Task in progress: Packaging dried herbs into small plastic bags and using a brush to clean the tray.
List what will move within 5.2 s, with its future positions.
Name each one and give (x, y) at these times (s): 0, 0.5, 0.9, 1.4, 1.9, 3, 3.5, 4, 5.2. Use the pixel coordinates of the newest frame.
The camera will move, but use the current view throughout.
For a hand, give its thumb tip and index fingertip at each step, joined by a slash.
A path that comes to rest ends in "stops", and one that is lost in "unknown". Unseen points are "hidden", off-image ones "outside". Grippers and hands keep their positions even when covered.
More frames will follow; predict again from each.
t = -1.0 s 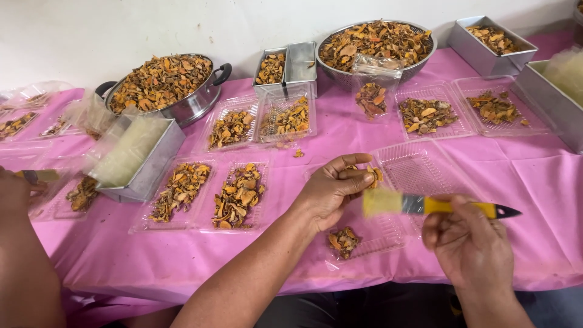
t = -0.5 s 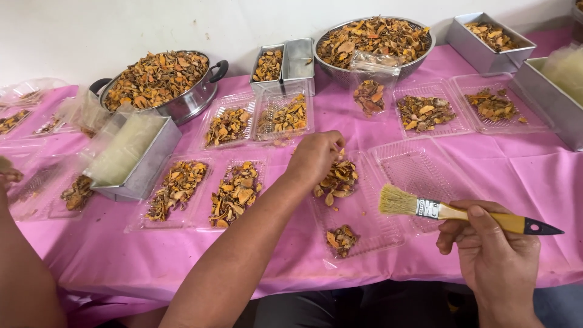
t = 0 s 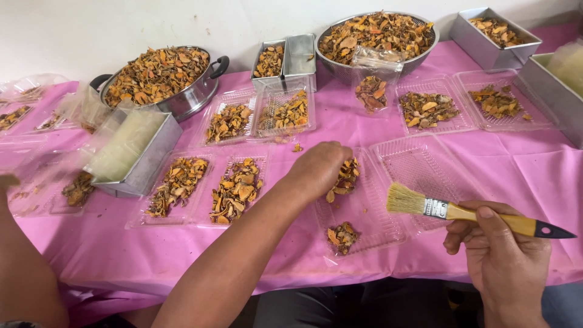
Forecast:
yellow-handled paintbrush: (475, 216) (468, 218) (468, 217) (467, 216) (469, 218) (444, 228) (432, 230) (440, 216) (461, 220)
left hand: (328, 168)/(338, 172) (328, 244)/(334, 245) (329, 243)/(333, 239) (337, 234)/(338, 246) (333, 230)/(341, 237) (355, 197)/(353, 193) (355, 202)/(354, 195) (355, 197)/(352, 192) (315, 178)/(322, 181)
right hand: (483, 211)/(465, 206) (476, 213)/(459, 207) (474, 212)/(458, 207) (475, 211)/(458, 206) (476, 214)/(459, 209) (441, 227)/(425, 217) (435, 223)/(419, 216) (437, 218)/(423, 209) (462, 215)/(450, 208)

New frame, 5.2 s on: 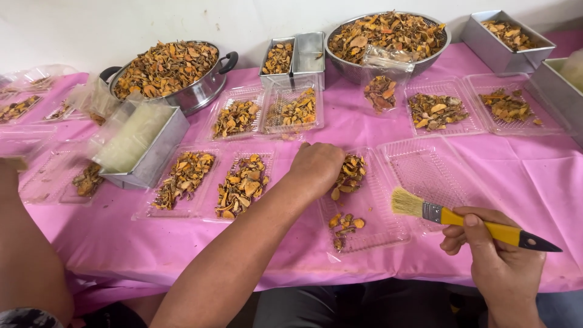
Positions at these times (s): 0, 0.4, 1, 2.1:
left hand: (323, 176)/(330, 179) (348, 233)/(340, 241) (344, 239)/(348, 243) (346, 229)/(347, 234)

